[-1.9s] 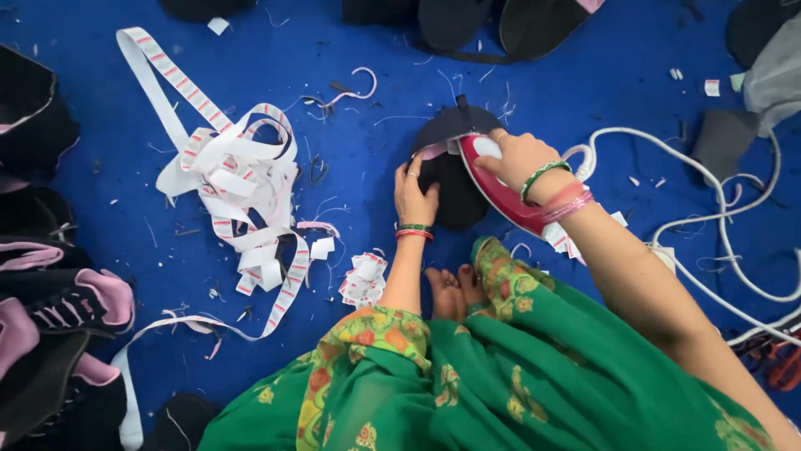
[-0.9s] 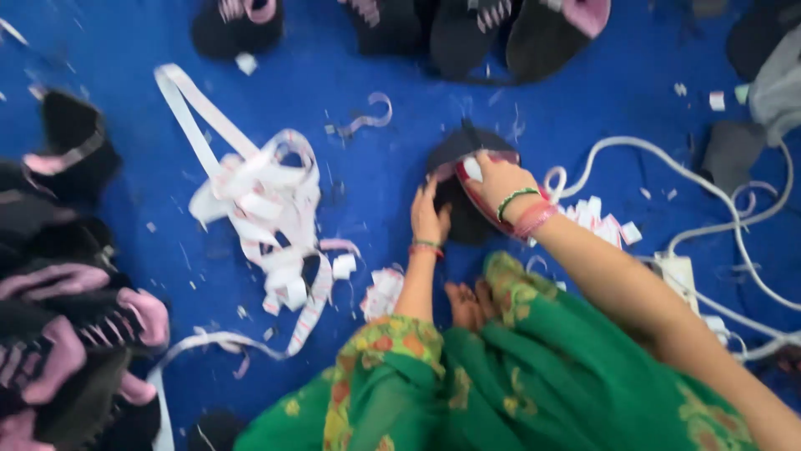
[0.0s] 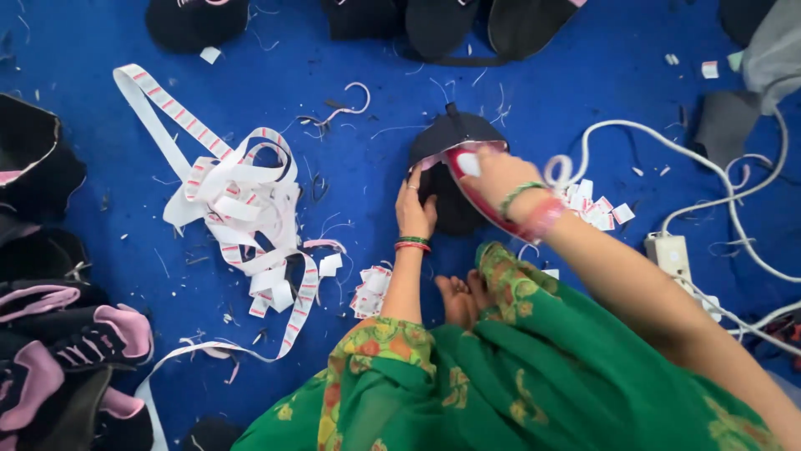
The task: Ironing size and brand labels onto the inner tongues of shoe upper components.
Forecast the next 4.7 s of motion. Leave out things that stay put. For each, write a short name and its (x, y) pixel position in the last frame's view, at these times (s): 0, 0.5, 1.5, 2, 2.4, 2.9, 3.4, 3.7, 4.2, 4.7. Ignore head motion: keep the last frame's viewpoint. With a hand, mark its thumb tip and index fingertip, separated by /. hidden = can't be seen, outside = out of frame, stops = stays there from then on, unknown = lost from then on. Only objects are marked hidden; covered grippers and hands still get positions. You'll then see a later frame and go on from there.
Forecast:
red and white electric iron: (493, 188) (490, 182) (551, 254) (503, 155) (523, 151) (556, 143) stops
black shoe upper with pink lining: (453, 172) (454, 169) (442, 197) hidden hidden hidden hidden hidden hidden hidden
black shoe upper with pink lining: hidden hidden hidden outside (61, 443) (158, 402) (424, 210) (458, 207) (453, 200) (453, 200)
black shoe upper with pink lining: hidden hidden hidden hidden hidden (34, 388) (298, 238) (314, 214) (294, 218) (294, 218)
black shoe upper with pink lining: hidden hidden hidden hidden hidden hidden hidden (166, 341) (185, 317) (185, 317)
black shoe upper with pink lining: hidden hidden hidden hidden hidden hidden (212, 391) (289, 309) (276, 306) (276, 306)
black shoe upper with pink lining: hidden hidden hidden hidden hidden hidden hidden (236, 400) (262, 367) (262, 367)
left hand: (432, 195)/(417, 160) (431, 195)/(417, 157) (419, 166)/(412, 163) (250, 267)/(214, 238) (143, 421)/(119, 418) (55, 405)/(1, 413) (407, 244)/(412, 237) (370, 247)/(367, 229) (439, 245)/(448, 230) (491, 243)/(504, 226)
right hand: (465, 175)/(484, 151) (457, 178)/(469, 155) (501, 196)/(517, 180) (539, 126)/(542, 87) unknown

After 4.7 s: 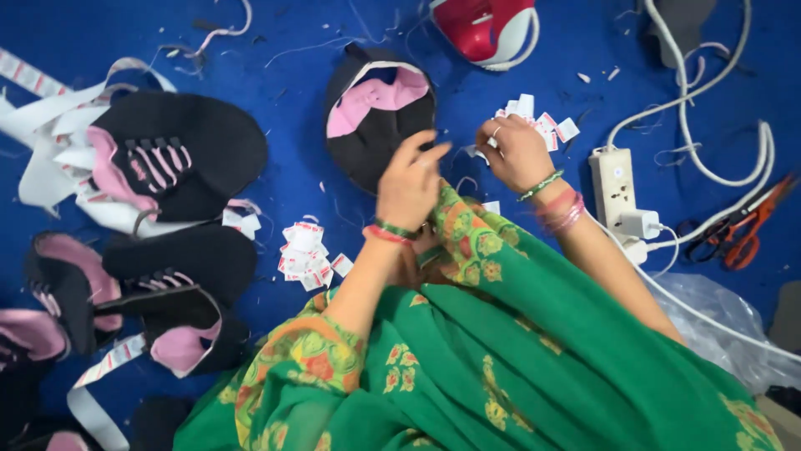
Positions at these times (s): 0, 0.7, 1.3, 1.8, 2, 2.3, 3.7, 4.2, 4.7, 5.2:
red and white electric iron: (486, 30) (486, 30) (486, 30) (486, 30) (486, 30) (486, 30) (447, 137) (439, 136) (433, 134) (430, 141)
black shoe upper with pink lining: (380, 119) (383, 123) (389, 115) (388, 114) (390, 116) (394, 109) (388, 113) (388, 115) (386, 123) (390, 125)
small white and red label: (477, 152) (377, 104) (377, 105) (376, 101) (376, 100) (383, 85) (377, 88) hidden hidden hidden
left hand: (431, 168)/(445, 147) (369, 102)/(361, 97) (375, 139)/(374, 105) (374, 132)/(371, 99) (375, 138)/(373, 102) (380, 133)/(378, 87) (375, 136)/(374, 96) (375, 134)/(373, 91) (371, 144)/(370, 115) (377, 151)/(353, 117)
right hand: (484, 148)/(482, 145) (406, 161)/(393, 114) (410, 153)/(386, 103) (406, 152)/(387, 98) (406, 154)/(388, 96) (440, 114)/(447, 95) (411, 124)/(421, 86) (408, 117)/(420, 85) (401, 115)/(408, 78) (395, 122)/(405, 83)

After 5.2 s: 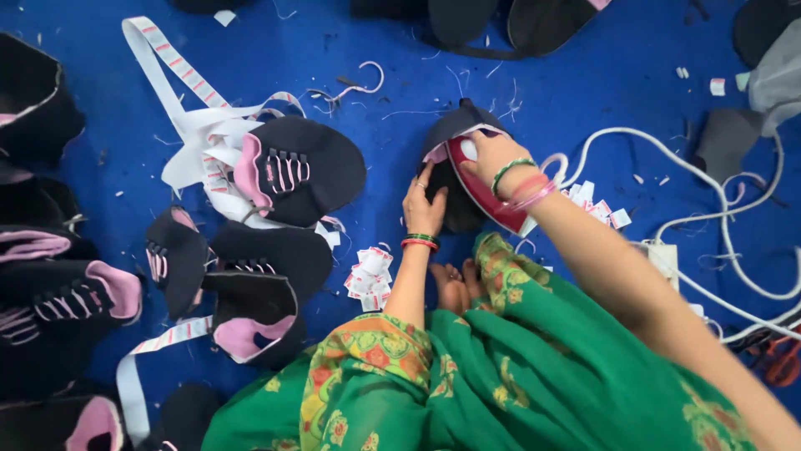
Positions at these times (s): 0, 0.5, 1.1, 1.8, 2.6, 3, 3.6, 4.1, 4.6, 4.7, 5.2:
red and white electric iron: (492, 182) (509, 184) (496, 178) (501, 185) (511, 183) (500, 170) (575, 173) (596, 80) (591, 97) (594, 98) (592, 113)
black shoe upper with pink lining: (461, 165) (464, 166) (465, 163) (464, 165) (460, 159) (468, 164) (440, 165) hidden hidden hidden hidden
black shoe upper with pink lining: (298, 169) (298, 169) (298, 169) (298, 169) (298, 169) (298, 169) (298, 169) (293, 167) (283, 146) (314, 133) (467, 169)
left hand: (442, 187)/(429, 157) (433, 181)/(429, 158) (444, 195)/(432, 162) (440, 194)/(431, 162) (429, 188)/(424, 162) (433, 196)/(437, 163) (410, 106)/(422, 111) (316, 168)/(284, 121) (265, 157)/(245, 123) (294, 144)/(276, 115) (412, 180)/(415, 168)
right hand: (464, 165)/(476, 139) (479, 166)/(493, 143) (467, 164)/(477, 142) (476, 170)/(493, 149) (480, 164)/(494, 145) (467, 156)/(480, 136) (544, 163)/(559, 132) (579, 95)/(610, 80) (566, 145)/(603, 122) (571, 150)/(604, 133) (486, 189)/(495, 160)

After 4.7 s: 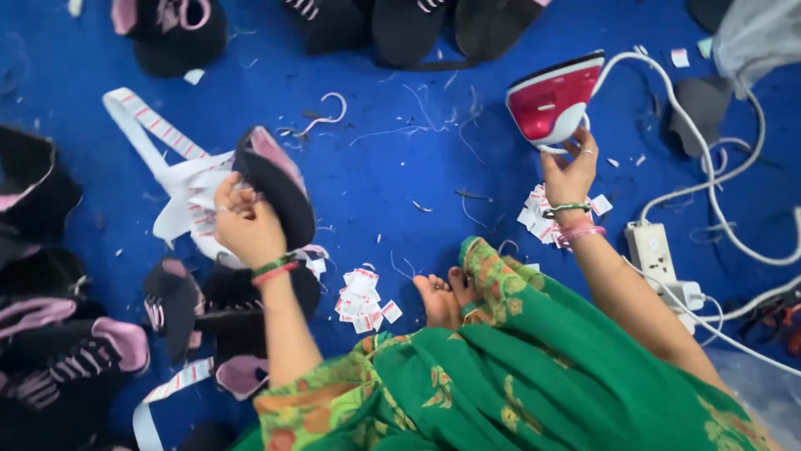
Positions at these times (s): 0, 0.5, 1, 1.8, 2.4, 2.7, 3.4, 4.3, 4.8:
black shoe upper with pink lining: (273, 188) (436, 193) (432, 196) (432, 196) (435, 191) (443, 193) (441, 188) (440, 182) (438, 179)
small white and red label: hidden hidden hidden (481, 232) (429, 173) (436, 178) (437, 173) (436, 165) (437, 162)
left hand: (260, 198)/(238, 174) (388, 209)/(390, 195) (342, 235)/(342, 225) (462, 234)/(468, 224) (420, 176)/(422, 174) (427, 180)/(428, 175) (429, 171)/(424, 171) (432, 195)/(430, 164) (433, 195)/(432, 166)
right hand: (543, 155)/(573, 133) (459, 209)/(465, 178) (521, 201)/(526, 194) (498, 231)/(491, 224) (451, 219)/(441, 185) (452, 219)/(443, 180) (455, 214)/(444, 175) (458, 203)/(444, 168) (481, 184)/(486, 164)

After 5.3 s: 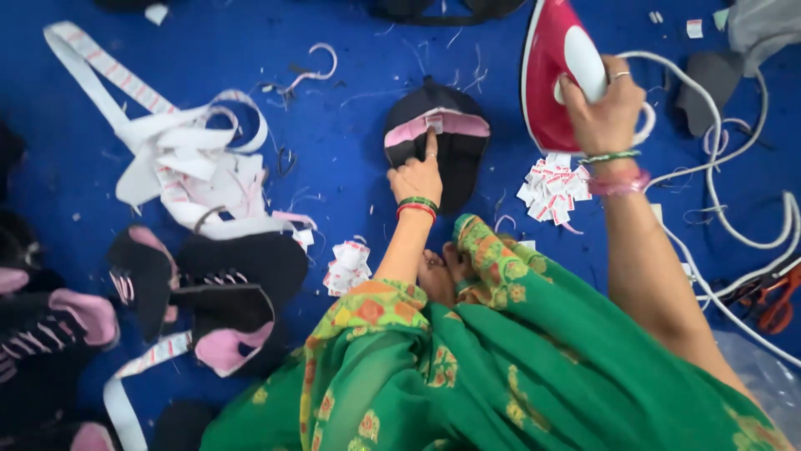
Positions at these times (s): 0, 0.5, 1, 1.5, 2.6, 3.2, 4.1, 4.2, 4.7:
red and white electric iron: (566, 78) (484, 158) (480, 158) (491, 159) (477, 149) (492, 157) (474, 157) (480, 157) (544, 151)
left hand: (424, 165)/(431, 128) (425, 163)/(433, 128) (429, 165)/(430, 127) (421, 163)/(404, 143) (427, 165)/(405, 123) (422, 165)/(402, 125) (415, 169)/(398, 127) (413, 168)/(395, 129) outside
right hand: (571, 80)/(593, 62) (460, 147)/(475, 114) (460, 141)/(476, 113) (463, 138)/(482, 111) (451, 127)/(464, 102) (466, 137)/(486, 115) (446, 144)/(466, 119) (447, 136)/(470, 115) (537, 144)/(557, 126)

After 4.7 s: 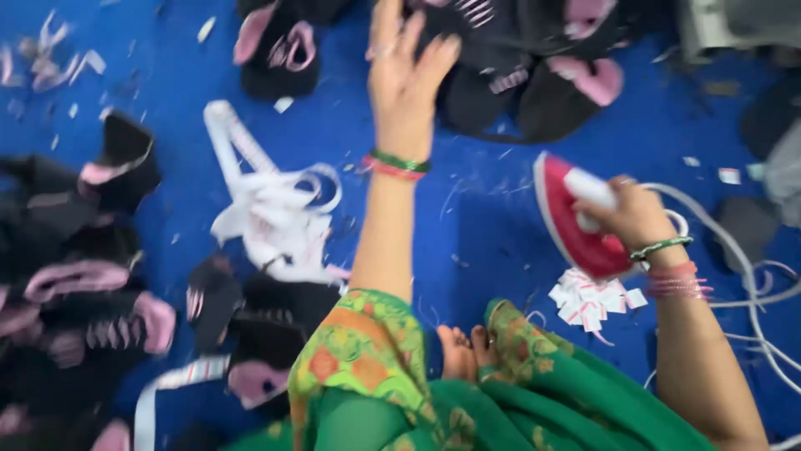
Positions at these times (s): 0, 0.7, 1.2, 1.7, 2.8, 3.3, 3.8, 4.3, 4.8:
red and white electric iron: (586, 219) (591, 166) (604, 169) stops
black shoe upper with pink lining: (210, 301) (193, 275) (477, 181) (532, 198) (518, 203) (530, 202) (537, 196) (538, 194) (533, 198)
small white and red label: hidden hidden hidden hidden (437, 257) (505, 208) (509, 204) stops
left hand: (459, 56)/(435, 15) (209, 273)/(196, 269) (457, 229)/(437, 217) (480, 232)/(480, 223) (435, 264)/(429, 263) (501, 210)/(498, 203) (515, 203)/(520, 200) (507, 194)/(508, 194) (499, 224)/(504, 201)
right hand: (579, 213)/(599, 203) (582, 188)/(600, 168) (516, 241)/(520, 231) (534, 254)/(539, 236) (511, 254)/(519, 211) (517, 259)/(523, 201) (519, 256)/(520, 211) (520, 256)/(522, 200) (515, 257)/(514, 203)

